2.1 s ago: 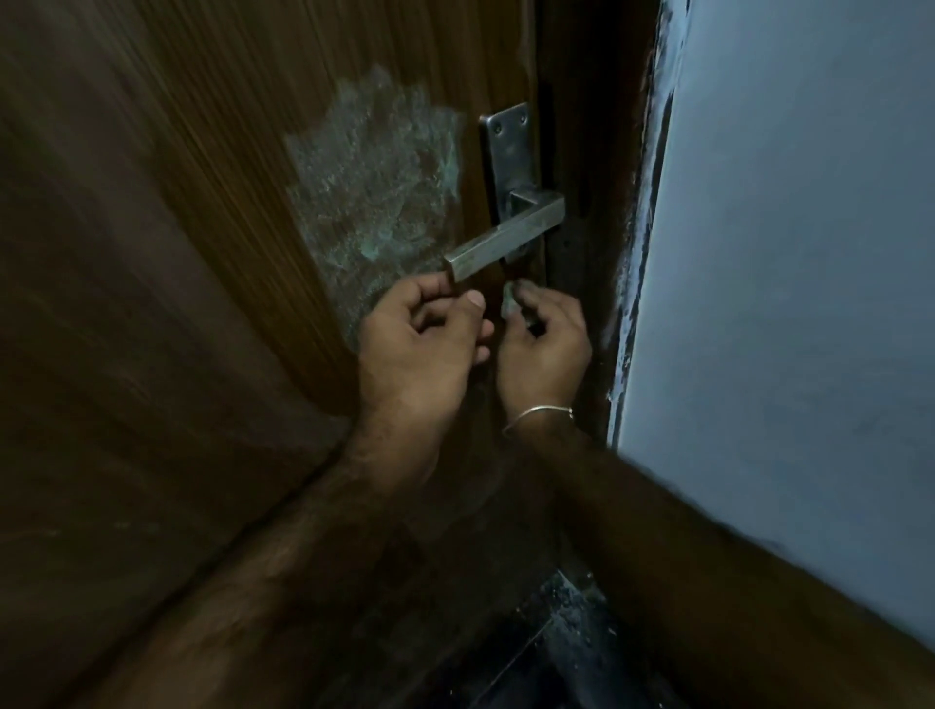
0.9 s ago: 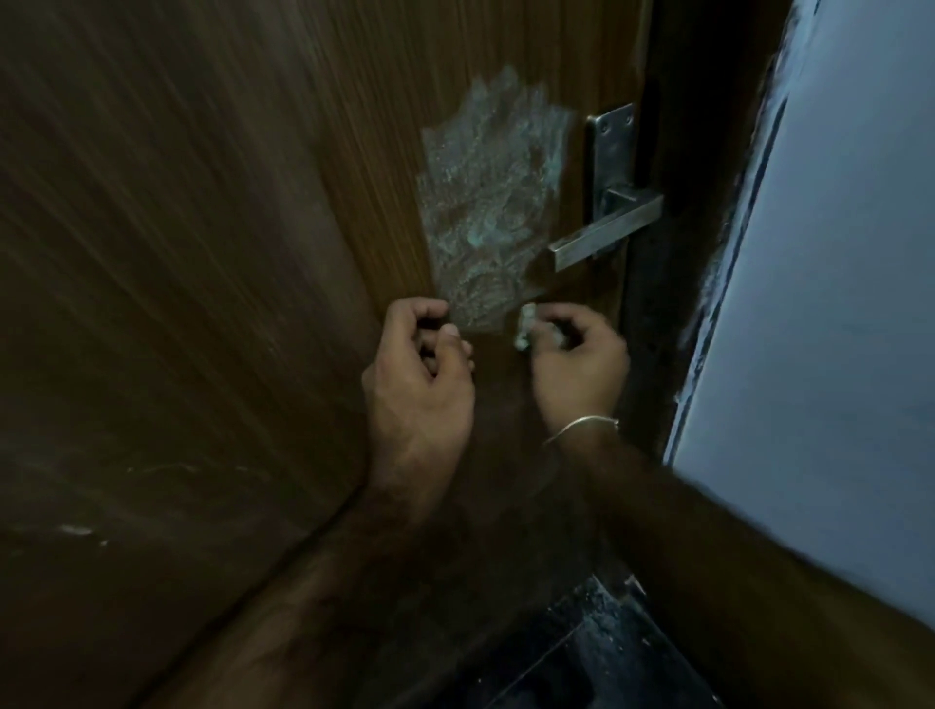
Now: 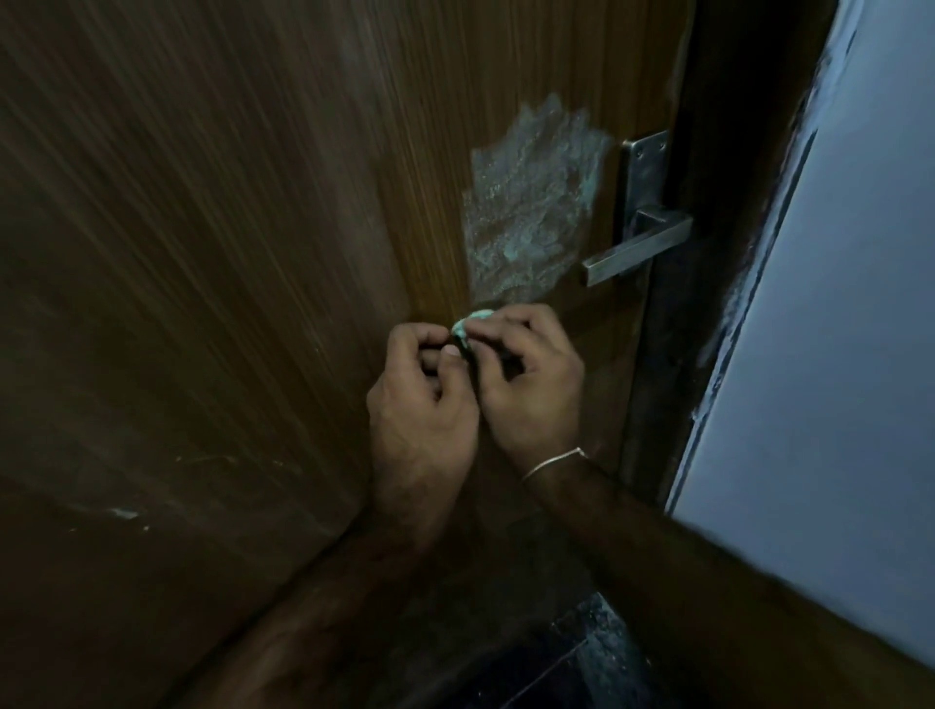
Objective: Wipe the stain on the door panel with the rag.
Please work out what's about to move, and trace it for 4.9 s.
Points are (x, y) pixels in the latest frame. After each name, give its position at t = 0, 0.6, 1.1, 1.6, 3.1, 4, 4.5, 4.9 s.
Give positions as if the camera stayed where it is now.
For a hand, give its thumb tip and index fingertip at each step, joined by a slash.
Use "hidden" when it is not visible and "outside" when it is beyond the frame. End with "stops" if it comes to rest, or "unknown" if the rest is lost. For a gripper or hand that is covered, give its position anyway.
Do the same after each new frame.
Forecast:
small green rag: (469, 325) (487, 316) (489, 259) (482, 153) (523, 223) (600, 196) (572, 295) (737, 227)
left hand: (450, 346)/(450, 336) (451, 341)/(453, 321) (461, 337)/(466, 287) (470, 294)/(439, 190) (482, 324)/(445, 219) (459, 352)/(458, 242) (460, 359)/(455, 247) (565, 322)/(570, 260)
right hand: (483, 336)/(475, 318) (499, 326)/(490, 306) (489, 326)/(481, 269) (458, 275)/(467, 176) (476, 315)/(515, 205) (549, 309)/(593, 203) (549, 339)/(576, 276) (731, 246)/(736, 212)

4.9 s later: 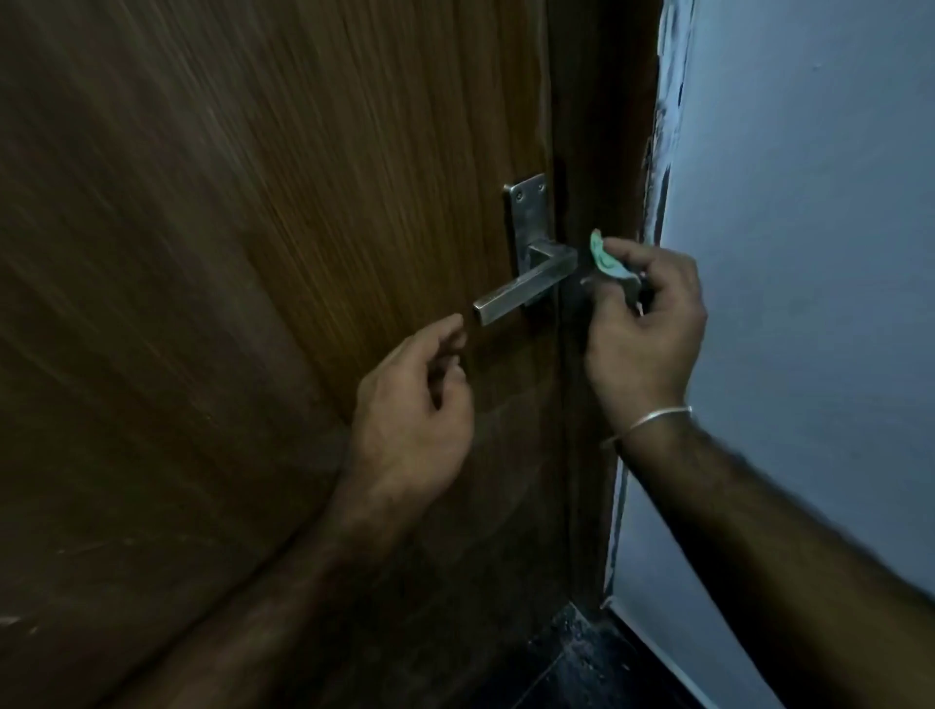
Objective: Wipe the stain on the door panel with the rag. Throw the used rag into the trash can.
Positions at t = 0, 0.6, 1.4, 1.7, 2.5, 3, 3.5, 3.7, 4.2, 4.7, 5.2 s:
small green rag: (609, 260) (538, 351) (527, 216) (518, 260) (499, 357) (442, 356) (491, 342) (564, 312) (783, 359) outside hidden
left hand: (461, 363)/(461, 303) (460, 354)/(461, 295) (461, 300)/(478, 302) (433, 335)/(454, 337) (433, 341)/(447, 333) (400, 326)/(410, 303) (501, 340)/(493, 307) (592, 324)/(561, 276) (669, 413)/(754, 320) (895, 571)/(920, 482) unknown
right hand: (608, 277)/(606, 247) (540, 350)/(518, 329) (543, 198)/(535, 170) (584, 243)/(584, 234) (488, 362)/(489, 346) (442, 355)/(438, 344) (534, 346)/(511, 324) (647, 326)/(593, 286) (845, 423)/(883, 383) outside unknown

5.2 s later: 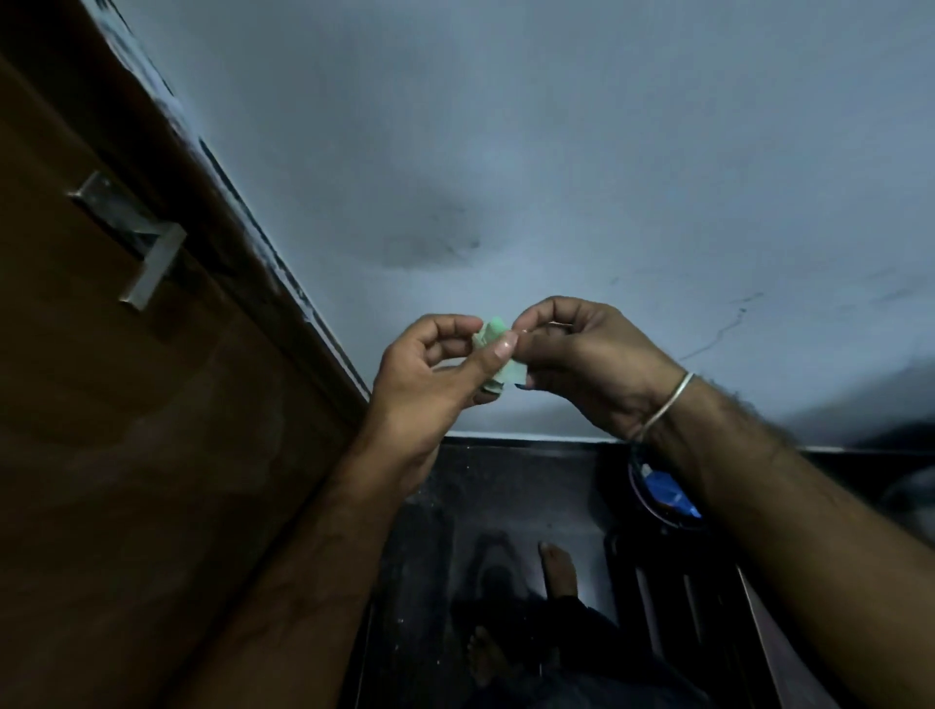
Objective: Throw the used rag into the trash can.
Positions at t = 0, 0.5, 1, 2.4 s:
small green rag: (498, 355) (569, 380) (613, 422) (746, 447)
left hand: (507, 340)/(483, 328) (532, 369)/(520, 360) (607, 424)/(604, 405) (720, 454)/(729, 440)
right hand: (504, 343)/(514, 334) (591, 386)/(608, 348) (639, 436)/(653, 408) (751, 453)/(746, 440)

